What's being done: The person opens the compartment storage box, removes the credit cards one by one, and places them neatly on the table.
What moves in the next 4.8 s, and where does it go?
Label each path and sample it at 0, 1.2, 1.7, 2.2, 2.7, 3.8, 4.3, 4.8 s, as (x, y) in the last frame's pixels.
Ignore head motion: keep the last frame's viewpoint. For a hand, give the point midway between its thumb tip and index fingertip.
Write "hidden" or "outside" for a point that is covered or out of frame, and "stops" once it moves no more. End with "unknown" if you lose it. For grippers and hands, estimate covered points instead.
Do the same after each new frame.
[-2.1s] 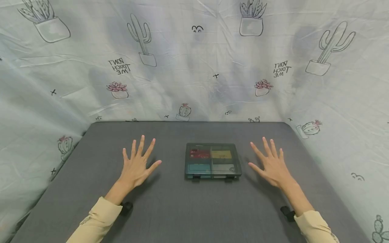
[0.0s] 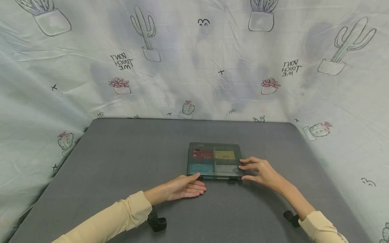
left hand: (200, 181) (198, 180) (196, 181) (196, 180) (199, 183) (215, 182) (228, 185) (232, 181)

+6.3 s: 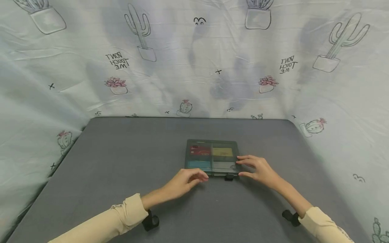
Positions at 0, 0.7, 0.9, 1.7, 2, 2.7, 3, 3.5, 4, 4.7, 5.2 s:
translucent dark compartment storage box: (212, 158) (214, 157) (214, 156) (213, 148) (214, 144) (213, 144) (213, 144) (213, 145) (213, 145) (213, 149) (213, 149)
left hand: (203, 182) (184, 165) (183, 159) (190, 123) (191, 119) (189, 121) (189, 123) (188, 126) (187, 127) stops
right hand: (237, 170) (244, 164) (248, 162) (238, 176) (237, 175) (239, 173) stops

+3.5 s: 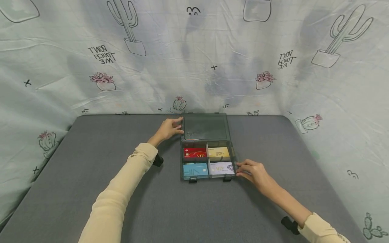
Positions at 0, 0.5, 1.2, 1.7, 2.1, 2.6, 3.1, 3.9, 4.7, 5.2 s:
left hand: (181, 125) (180, 126) (180, 131) (179, 129) (177, 136) (180, 144) (179, 152) (186, 152) (189, 154) (188, 156)

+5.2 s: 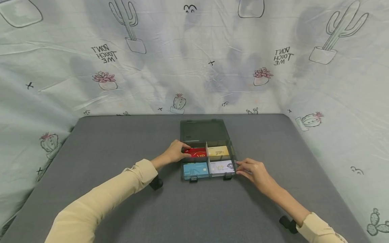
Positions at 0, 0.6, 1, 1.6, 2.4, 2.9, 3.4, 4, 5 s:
red VIP card: (195, 153) (196, 151) (197, 151) (195, 153) (185, 150) (187, 150) (187, 150) (182, 147) (168, 137)
left hand: (189, 153) (190, 151) (190, 150) (188, 150) (179, 144) (178, 152) (179, 151) (174, 147) (160, 138)

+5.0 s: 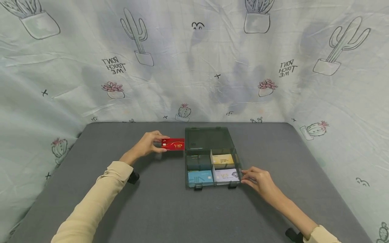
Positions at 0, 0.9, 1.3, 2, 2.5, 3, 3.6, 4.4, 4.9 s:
red VIP card: (173, 144) (165, 140) (166, 139) (166, 134) stops
left hand: (165, 146) (157, 142) (158, 140) (159, 135) (160, 136) (160, 137) (159, 136) (158, 130) (167, 141)

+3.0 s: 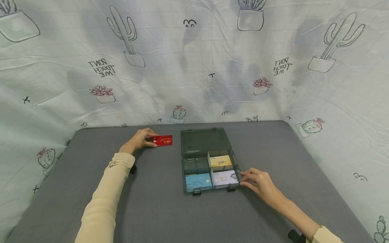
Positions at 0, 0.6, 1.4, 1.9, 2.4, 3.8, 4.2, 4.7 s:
left hand: (154, 141) (154, 141) (153, 135) (163, 146) (171, 162) (191, 182) (194, 182) (195, 183)

